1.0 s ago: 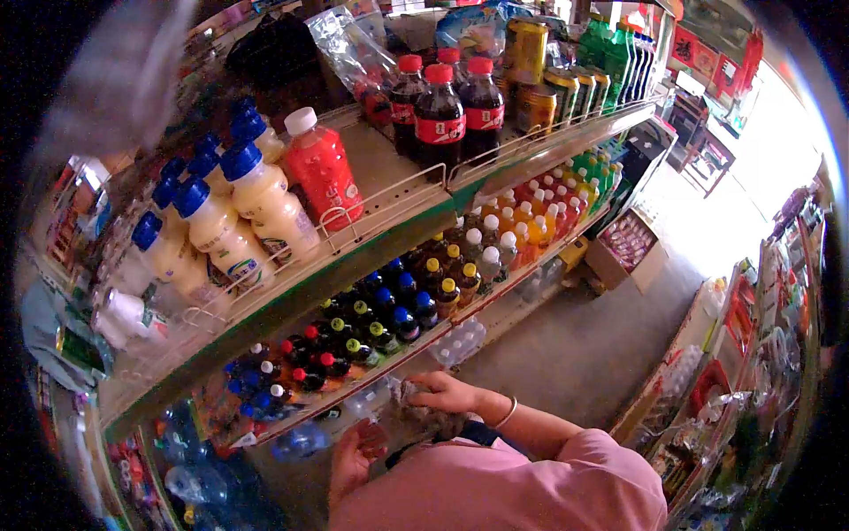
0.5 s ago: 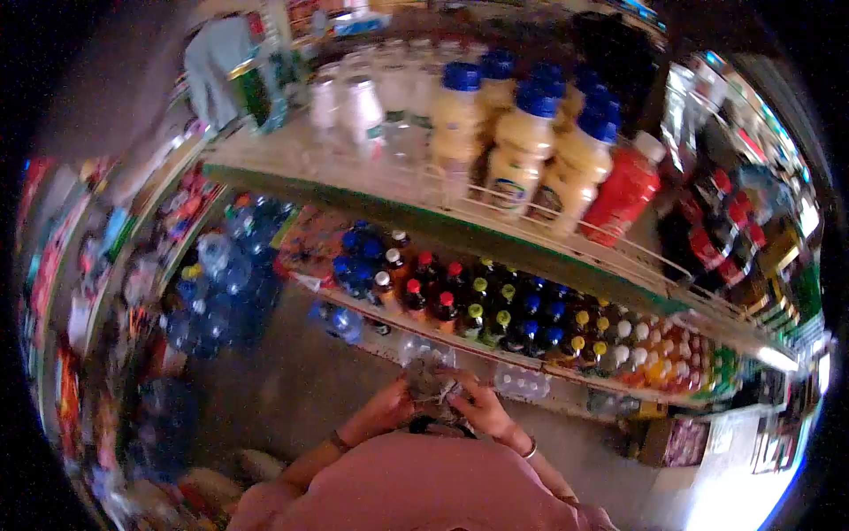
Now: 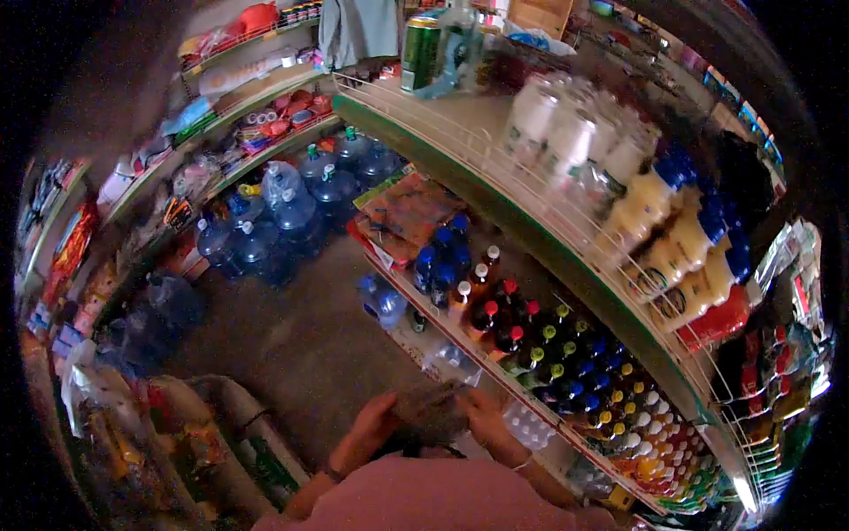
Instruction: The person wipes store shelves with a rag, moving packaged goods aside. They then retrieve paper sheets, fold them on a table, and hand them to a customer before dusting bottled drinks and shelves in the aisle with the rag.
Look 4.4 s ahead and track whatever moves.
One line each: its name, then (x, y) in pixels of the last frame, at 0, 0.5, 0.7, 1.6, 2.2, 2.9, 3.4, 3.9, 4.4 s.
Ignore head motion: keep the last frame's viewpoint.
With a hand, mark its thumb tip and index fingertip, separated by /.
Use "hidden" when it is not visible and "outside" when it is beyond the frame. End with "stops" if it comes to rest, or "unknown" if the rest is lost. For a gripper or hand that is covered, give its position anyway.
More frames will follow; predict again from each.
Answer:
gray-brown cleaning rag: (430, 412) (285, 356) (264, 336) (266, 221) (269, 152) (298, 145) (304, 141) (300, 122) (352, 99)
left hand: (396, 395)/(408, 396) (271, 345)/(289, 342) (249, 333)/(265, 329) (257, 208)/(268, 218) (272, 152)/(285, 158) (319, 141)/(328, 152) (293, 148)/(312, 142) (299, 124)/(304, 126) (326, 105)/(330, 109)
right hand: (458, 401)/(458, 397) (287, 339)/(293, 335) (263, 325)/(269, 320) (270, 211)/(274, 217) (260, 154)/(269, 143) (289, 149)/(300, 129) (309, 144)/(315, 134) (314, 107)/(312, 114) (375, 88)/(375, 92)

